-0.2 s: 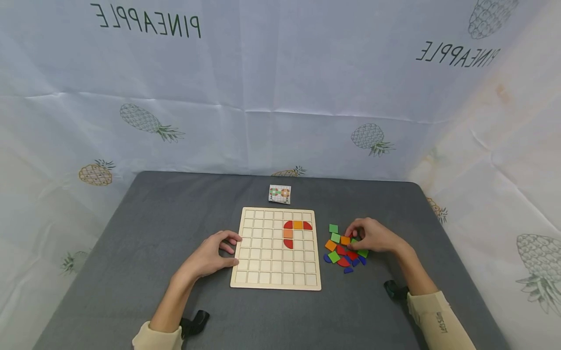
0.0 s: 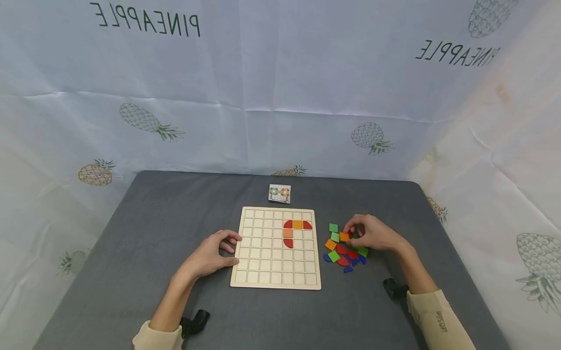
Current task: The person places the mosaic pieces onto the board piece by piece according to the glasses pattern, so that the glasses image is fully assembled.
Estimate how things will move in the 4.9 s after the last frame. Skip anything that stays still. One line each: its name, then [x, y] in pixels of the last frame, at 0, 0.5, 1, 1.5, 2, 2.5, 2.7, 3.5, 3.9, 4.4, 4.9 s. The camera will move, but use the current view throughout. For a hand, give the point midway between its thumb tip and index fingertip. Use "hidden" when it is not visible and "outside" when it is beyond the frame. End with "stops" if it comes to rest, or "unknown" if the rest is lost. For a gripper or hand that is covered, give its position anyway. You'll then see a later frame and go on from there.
orange square tile: [345, 237] [323, 233] [301, 243] stops
right hand: [348, 242] [326, 239] [302, 247] [300, 248] [299, 248] [310, 238] [321, 232] [348, 236] [349, 234] [351, 234] [345, 234]

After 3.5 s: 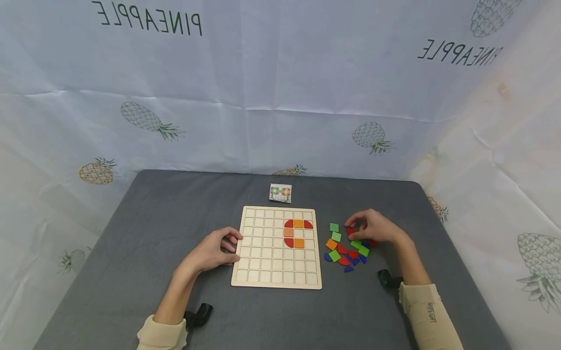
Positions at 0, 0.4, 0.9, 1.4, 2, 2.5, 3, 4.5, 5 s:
red quarter-circle tile: [351, 231] [351, 231] [351, 230] [345, 229] [322, 235] [310, 243] stops
right hand: [349, 235] [350, 233] [351, 234] [346, 234] [321, 239] [308, 248] [308, 246] [331, 245] [331, 245]

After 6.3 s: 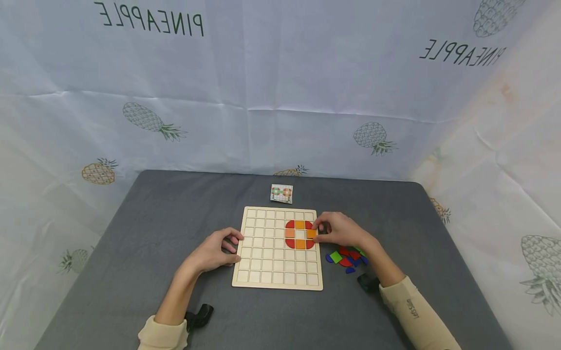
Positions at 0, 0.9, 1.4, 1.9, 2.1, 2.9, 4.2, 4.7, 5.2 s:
blue semicircle tile: [329, 260] [329, 260] [328, 259] [328, 259] [329, 259] [330, 260] [321, 249] [318, 250] [312, 255]
right hand: [313, 239] [318, 241] [326, 258] [331, 264] [331, 264] [332, 264] [319, 252] [317, 251] [313, 256]

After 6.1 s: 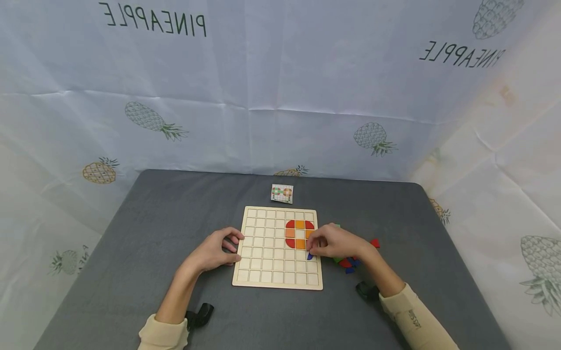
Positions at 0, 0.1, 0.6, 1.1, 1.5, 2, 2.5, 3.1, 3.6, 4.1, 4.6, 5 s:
blue semicircle tile: hidden hidden hidden hidden hidden [369, 247] [367, 246] [366, 246] [359, 240] [337, 247] [321, 254] [313, 264]
right hand: [309, 256] [310, 255] [316, 254] [336, 252] [356, 257] [371, 252] [371, 250] [371, 250] [363, 246] [338, 250] [319, 260] [313, 266]

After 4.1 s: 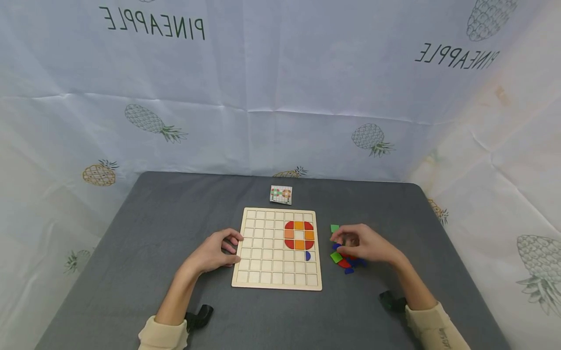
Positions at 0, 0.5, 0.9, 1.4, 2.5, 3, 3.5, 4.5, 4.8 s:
blue semicircle tile: [336, 247] [319, 254] [311, 264] stops
blue semicircle tile: [349, 271] [349, 271] hidden hidden hidden [349, 271] [349, 272] [332, 263] [321, 257]
right hand: [336, 250] [318, 260] [311, 266] [312, 269] [344, 271] [351, 277] [353, 277] [335, 267] [321, 261]

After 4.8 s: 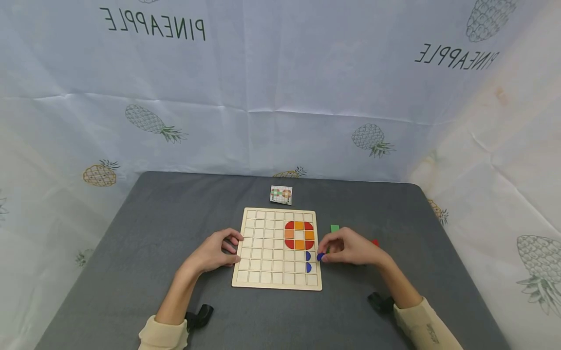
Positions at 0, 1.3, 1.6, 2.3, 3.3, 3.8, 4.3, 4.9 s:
blue semicircle tile: [321, 257] [303, 271] [300, 276] stops
right hand: [321, 261] [301, 277] [300, 282] [300, 283] [309, 272] [332, 237] [338, 232] [339, 231]

